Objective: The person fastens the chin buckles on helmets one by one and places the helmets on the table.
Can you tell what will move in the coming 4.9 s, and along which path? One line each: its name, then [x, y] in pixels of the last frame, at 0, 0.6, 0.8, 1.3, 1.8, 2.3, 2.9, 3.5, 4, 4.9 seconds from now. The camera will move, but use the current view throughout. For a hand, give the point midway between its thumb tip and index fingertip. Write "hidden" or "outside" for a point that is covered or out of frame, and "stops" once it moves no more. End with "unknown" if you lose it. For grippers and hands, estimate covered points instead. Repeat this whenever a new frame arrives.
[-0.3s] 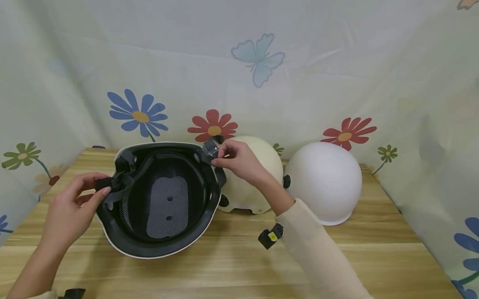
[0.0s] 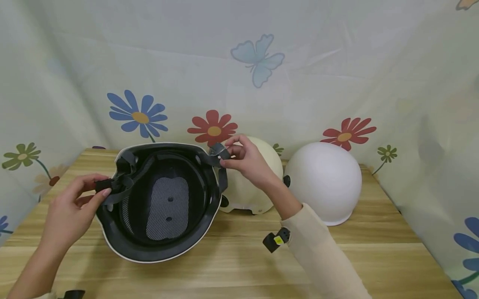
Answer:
left hand: [107, 184] [110, 184] [110, 183] [111, 182] [112, 183] [112, 184] [112, 183] [103, 175] [110, 173] [127, 169]
right hand: [219, 154] [228, 156] [227, 155] [224, 161] [228, 151] [230, 166] [225, 179] [235, 160] [230, 159] [234, 157]

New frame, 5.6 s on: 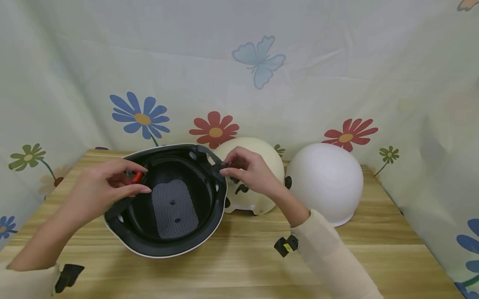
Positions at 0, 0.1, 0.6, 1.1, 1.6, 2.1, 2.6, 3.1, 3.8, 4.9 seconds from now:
left hand: [145, 182] [146, 184] [152, 182] [156, 181] [152, 181] [153, 182] [146, 183] [147, 181] [148, 182] [128, 218]
right hand: [220, 169] [217, 168] [195, 169] [175, 175] [171, 178] [171, 181] [172, 179] [171, 183] [166, 183] [215, 180]

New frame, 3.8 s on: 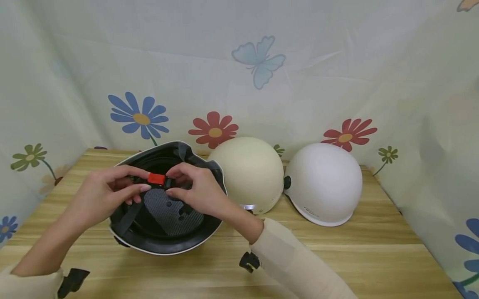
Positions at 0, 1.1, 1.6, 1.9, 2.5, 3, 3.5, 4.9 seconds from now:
white helmet with black lining and red buckle: [167, 198] [162, 197] [155, 197] [148, 186] [145, 184] [145, 183] [148, 181] [144, 178]
left hand: [147, 184] [127, 219] [113, 203] [140, 214] [155, 221] [155, 222] [146, 195] [88, 174]
right hand: [166, 184] [214, 181] [205, 193] [193, 190] [190, 189] [193, 188] [203, 180] [203, 185]

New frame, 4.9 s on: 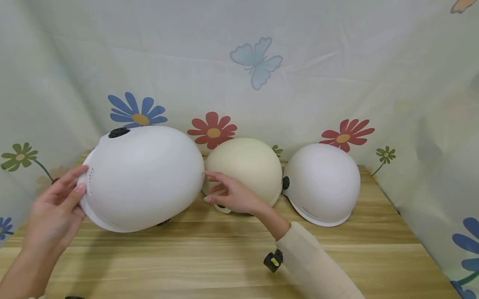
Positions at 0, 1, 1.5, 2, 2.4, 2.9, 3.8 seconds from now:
white helmet with black lining and red buckle: [143, 178] [146, 179] [153, 181] [154, 182] [155, 182] [156, 182] [157, 174]
left hand: [87, 174] [108, 185] [116, 186] [118, 190] [121, 191] [124, 190] [126, 185]
right hand: [201, 185] [191, 184] [193, 188] [193, 194] [191, 194] [189, 196] [192, 194]

